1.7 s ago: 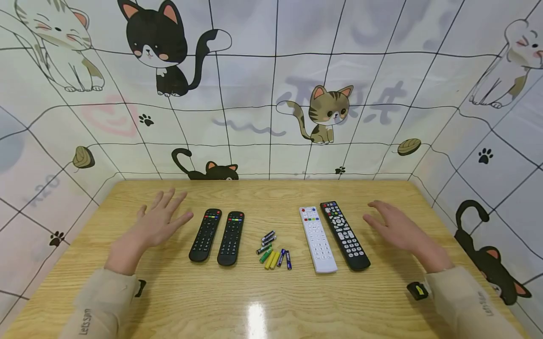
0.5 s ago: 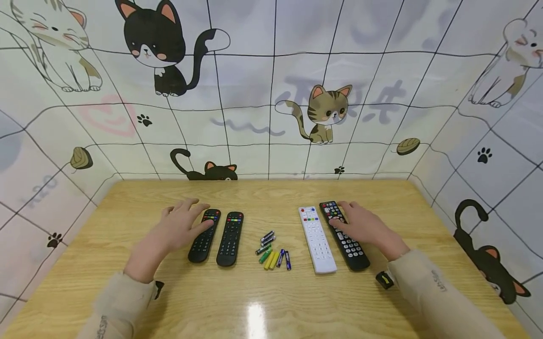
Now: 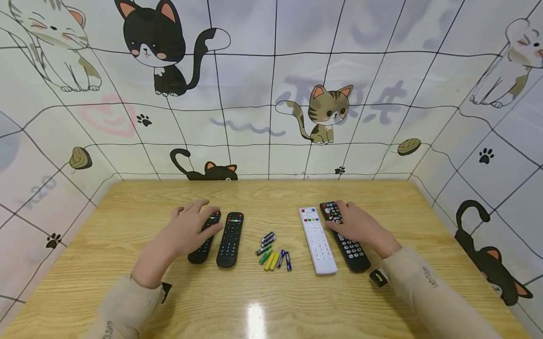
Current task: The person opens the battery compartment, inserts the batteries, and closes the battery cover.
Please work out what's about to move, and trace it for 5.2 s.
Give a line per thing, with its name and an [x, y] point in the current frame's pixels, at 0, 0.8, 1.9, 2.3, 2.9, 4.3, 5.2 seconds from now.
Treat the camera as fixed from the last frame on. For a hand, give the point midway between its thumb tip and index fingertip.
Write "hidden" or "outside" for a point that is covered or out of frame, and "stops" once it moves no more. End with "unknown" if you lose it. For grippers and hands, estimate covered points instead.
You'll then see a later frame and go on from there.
long black remote control: [344, 236] [345, 231] [326, 222] [314, 222] [301, 220] [293, 221] [296, 220]
left hand: [224, 218] [237, 218] [259, 221] [270, 227] [286, 235] [295, 235] [290, 233]
right hand: [335, 211] [338, 204] [324, 193] [316, 192] [308, 192] [303, 190] [308, 188]

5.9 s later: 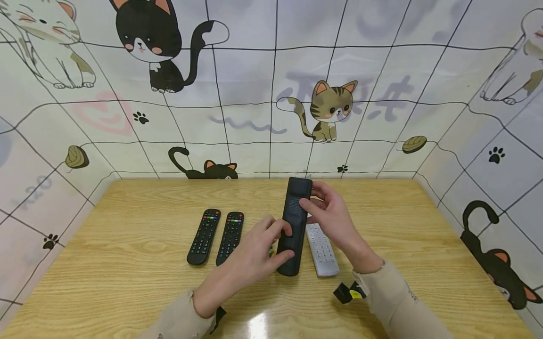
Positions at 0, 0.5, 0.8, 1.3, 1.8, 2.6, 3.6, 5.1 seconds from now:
long black remote control: [294, 226] [293, 226] [294, 225] [296, 224] [299, 221] [302, 218] [306, 212] [309, 211]
black battery cover: [290, 245] [287, 246] [286, 245] [286, 248] [276, 262] [259, 291] [250, 292] [250, 290]
left hand: [296, 245] [293, 248] [293, 245] [291, 239] [286, 254] [273, 287] [266, 280] [286, 264]
right hand: [305, 192] [302, 195] [304, 194] [307, 193] [310, 191] [314, 188] [321, 184] [321, 185]

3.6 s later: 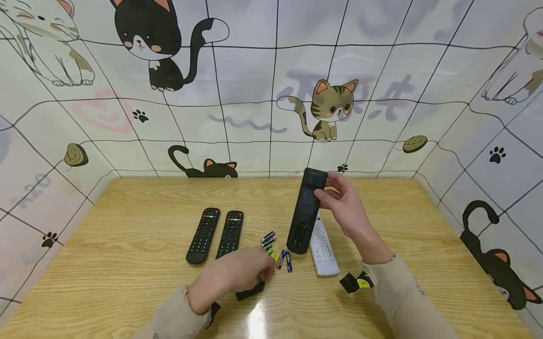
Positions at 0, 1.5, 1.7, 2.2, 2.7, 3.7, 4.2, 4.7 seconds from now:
blue battery: [281, 260] [279, 259] [279, 258] [285, 251] [289, 240] [293, 233] [292, 233] [290, 237]
left hand: [266, 279] [286, 263] [286, 260] [291, 255] [297, 242] [299, 234] stops

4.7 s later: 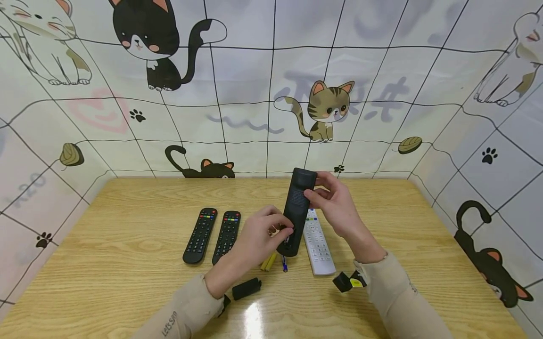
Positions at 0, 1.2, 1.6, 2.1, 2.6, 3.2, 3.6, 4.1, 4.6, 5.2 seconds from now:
long black remote control: [296, 212] [293, 210] [291, 211] [289, 211] [295, 208] [307, 202] stops
blue battery: [287, 236] [283, 236] [281, 237] [280, 237] [288, 231] [299, 225] stops
blue battery: [284, 263] [284, 263] [284, 263] [284, 263] [284, 263] [284, 263] [284, 263] [285, 264] [286, 260] [297, 251]
left hand: [296, 230] [292, 219] [291, 219] [290, 220] [292, 218] [287, 246] [291, 269] [290, 272] [291, 264] [304, 256]
right hand: [311, 184] [309, 182] [306, 183] [303, 184] [309, 181] [321, 177] stops

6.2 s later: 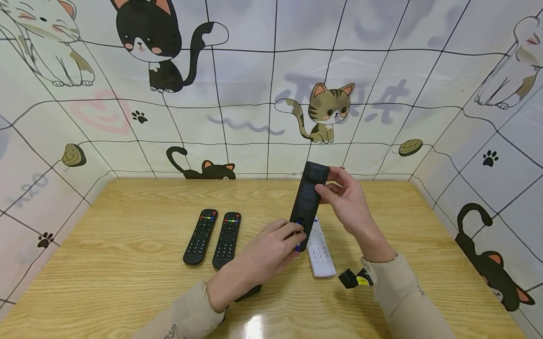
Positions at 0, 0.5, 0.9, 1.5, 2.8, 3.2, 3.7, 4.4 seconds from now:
left hand: [306, 246] [305, 245] [306, 244] [301, 229] [299, 226] [296, 231] [280, 253] [263, 281]

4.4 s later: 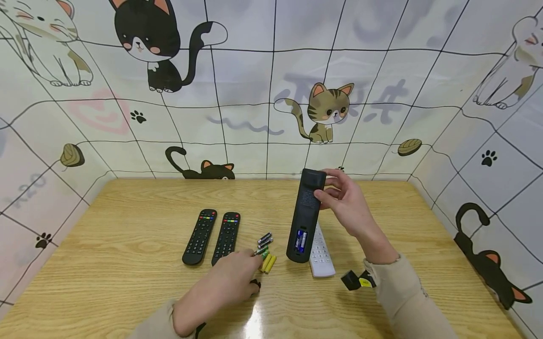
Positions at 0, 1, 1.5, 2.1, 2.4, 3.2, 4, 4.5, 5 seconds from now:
black battery cover: [254, 286] [252, 288] [252, 289] [258, 284] [264, 279] [285, 256] [292, 243] stops
left hand: [262, 281] [261, 284] [261, 289] [268, 282] [275, 276] [291, 253] [298, 247] [298, 245] [297, 240]

